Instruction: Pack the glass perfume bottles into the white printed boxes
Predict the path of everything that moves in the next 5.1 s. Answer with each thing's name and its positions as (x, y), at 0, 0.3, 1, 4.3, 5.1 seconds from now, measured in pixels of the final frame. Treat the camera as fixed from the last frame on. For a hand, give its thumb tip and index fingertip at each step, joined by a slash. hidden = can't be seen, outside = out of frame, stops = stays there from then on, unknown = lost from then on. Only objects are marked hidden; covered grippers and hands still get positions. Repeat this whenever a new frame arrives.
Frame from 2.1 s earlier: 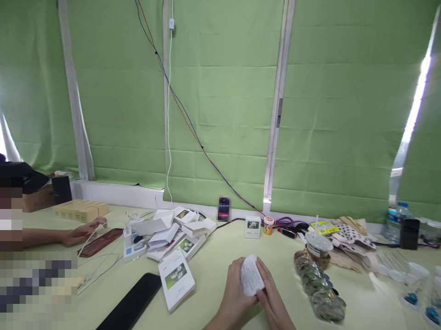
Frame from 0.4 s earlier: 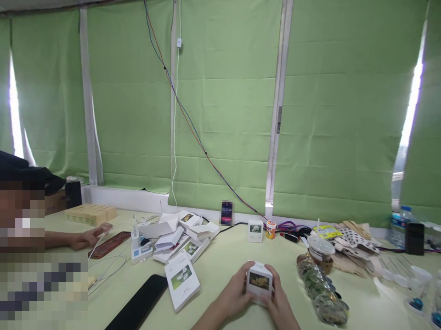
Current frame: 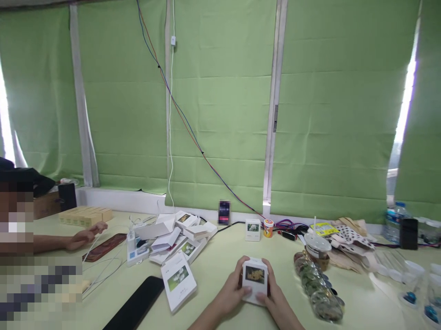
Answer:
white box with yellow flower picture: (254, 280) (255, 285) (251, 268) (253, 229) (253, 229)
white box with green flower picture: (178, 280) (178, 280) (178, 280) (239, 285) (247, 285)
left hand: (253, 290)/(250, 261) (256, 284)/(248, 261) (251, 268)/(245, 250) (247, 295)/(237, 255) (252, 290)/(241, 253)
right hand: (260, 291)/(263, 259) (260, 326)/(266, 259) (260, 293)/(267, 259) (261, 304)/(249, 288) (263, 278)/(261, 266)

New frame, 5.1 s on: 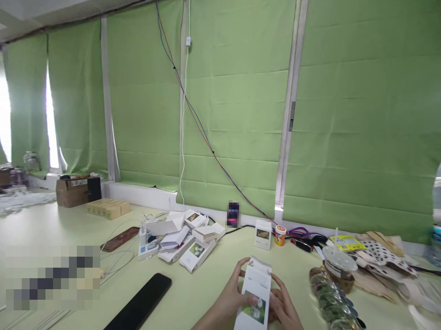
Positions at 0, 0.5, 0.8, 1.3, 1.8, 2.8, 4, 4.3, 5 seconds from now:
white box with green flower picture: (255, 298) (258, 298) (259, 299) (266, 278) (260, 271) (253, 265) (257, 272) stops
left hand: (260, 304)/(249, 260) (253, 287)/(252, 264) (254, 290)/(253, 267) (237, 261)/(248, 270) (242, 269)/(238, 272) (254, 283)/(244, 263) (261, 313)/(250, 280) (260, 311)/(250, 280) (260, 317)/(249, 280)
right hand: (272, 291)/(271, 276) (274, 292)/(272, 273) (275, 293)/(273, 275) (278, 288)/(284, 279) (271, 293)/(270, 282) (262, 306)/(261, 315) (273, 294)/(279, 293) stops

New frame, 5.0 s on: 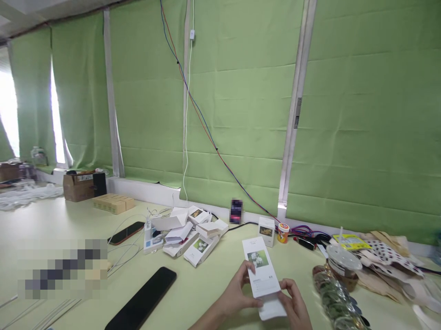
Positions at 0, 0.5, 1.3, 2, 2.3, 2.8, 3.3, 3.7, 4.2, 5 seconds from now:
left hand: (264, 311)/(253, 275) (266, 309)/(252, 277) (263, 303)/(249, 272) (264, 310)/(254, 277) (265, 309)/(253, 277) (268, 322)/(256, 280) (265, 317)/(255, 281) (267, 307)/(256, 280) (264, 307)/(258, 280) (268, 305)/(257, 279)
right hand: (280, 289)/(281, 290) (280, 290)/(281, 291) (277, 296)/(278, 276) (276, 293)/(275, 274) (276, 294)/(274, 275) (276, 294)/(277, 273) (271, 299)/(272, 271) (275, 298)/(272, 269) stops

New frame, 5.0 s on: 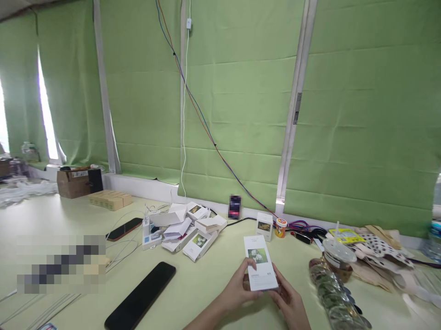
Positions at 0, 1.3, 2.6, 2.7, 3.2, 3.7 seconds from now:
white box with green flower picture: (260, 263) (274, 289) (263, 289) (264, 294) (266, 294) (265, 288)
left hand: (265, 297)/(255, 272) (259, 295)/(260, 271) (251, 263)/(252, 277) (252, 273)/(255, 280) (261, 295)/(260, 278) (264, 314)/(264, 275)
right hand: (272, 289)/(271, 266) (275, 288)/(281, 271) (281, 283)/(271, 280) (280, 284)/(271, 281) (282, 282)/(271, 278) (271, 286)/(269, 273)

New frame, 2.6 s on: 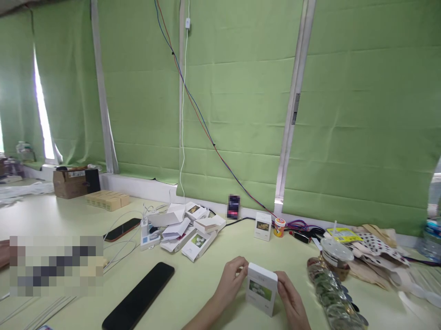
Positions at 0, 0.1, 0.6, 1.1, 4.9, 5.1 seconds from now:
white box with green flower picture: (261, 289) (262, 293) (264, 294) (264, 287) (268, 262) (268, 262)
left hand: (250, 263)/(251, 276) (251, 272)/(254, 280) (260, 294)/(259, 277) (262, 313)/(262, 274) (261, 304)/(259, 297) (262, 304)/(260, 290)
right hand: (279, 283)/(269, 280) (279, 283)/(269, 280) (280, 282)/(270, 278) (270, 285)/(268, 272) (278, 287)/(272, 276) (277, 286)/(269, 278)

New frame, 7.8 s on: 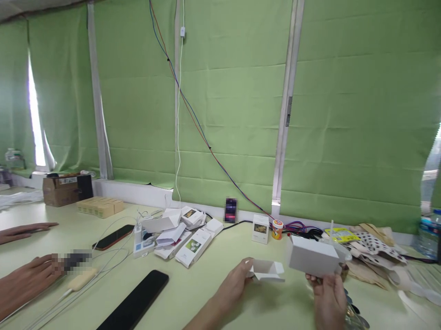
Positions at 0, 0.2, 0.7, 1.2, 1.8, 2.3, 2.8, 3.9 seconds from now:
white box with green flower picture: (266, 271) (272, 282) (269, 284) (271, 282) (271, 284) (269, 285) (271, 293) (264, 284)
plain white cardboard insert: (314, 258) (301, 260) (278, 272) (279, 269) (278, 271) (274, 272) (271, 274) (265, 271)
left hand: (248, 266)/(260, 267) (257, 278)/(263, 269) (251, 265)/(261, 265) (254, 282)/(260, 262) (253, 282)/(262, 272) (251, 287)/(258, 272) (256, 293)/(265, 280) (256, 274)/(259, 255)
right hand: (328, 273)/(323, 268) (320, 274)/(314, 278) (303, 282)/(294, 274) (302, 279)/(294, 272) (302, 281)/(293, 273) (294, 282)/(285, 277) (286, 287)/(278, 270) (275, 280)/(270, 265)

